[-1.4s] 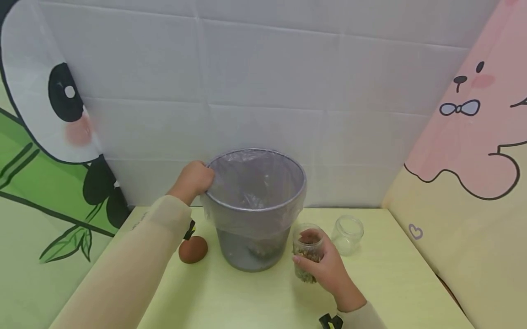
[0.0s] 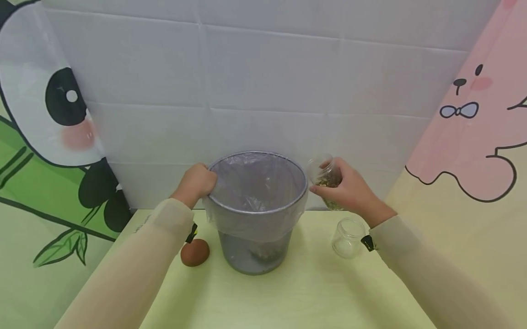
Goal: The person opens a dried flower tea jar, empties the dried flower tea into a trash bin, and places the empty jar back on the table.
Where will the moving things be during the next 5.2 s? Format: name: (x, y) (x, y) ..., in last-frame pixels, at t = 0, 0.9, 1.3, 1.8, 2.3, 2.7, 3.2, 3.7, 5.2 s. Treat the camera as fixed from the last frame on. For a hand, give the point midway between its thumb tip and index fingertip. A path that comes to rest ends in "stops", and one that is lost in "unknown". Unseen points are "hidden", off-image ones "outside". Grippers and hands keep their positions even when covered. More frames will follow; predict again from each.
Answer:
clear glass flower tea jar: (328, 182) (314, 152) (305, 152) (298, 158) (295, 161) (293, 164) (293, 166) (295, 165) (296, 163)
right hand: (308, 178) (303, 160) (297, 161) (291, 161) (288, 165) (287, 167) (289, 164) (291, 164) (295, 156)

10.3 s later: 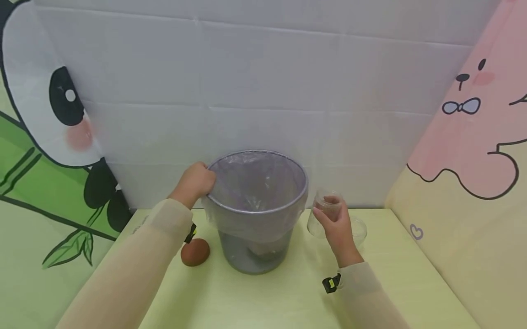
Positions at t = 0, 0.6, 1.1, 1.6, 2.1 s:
clear glass flower tea jar: (324, 214) (317, 229) stops
right hand: (312, 203) (305, 216) (304, 218) stops

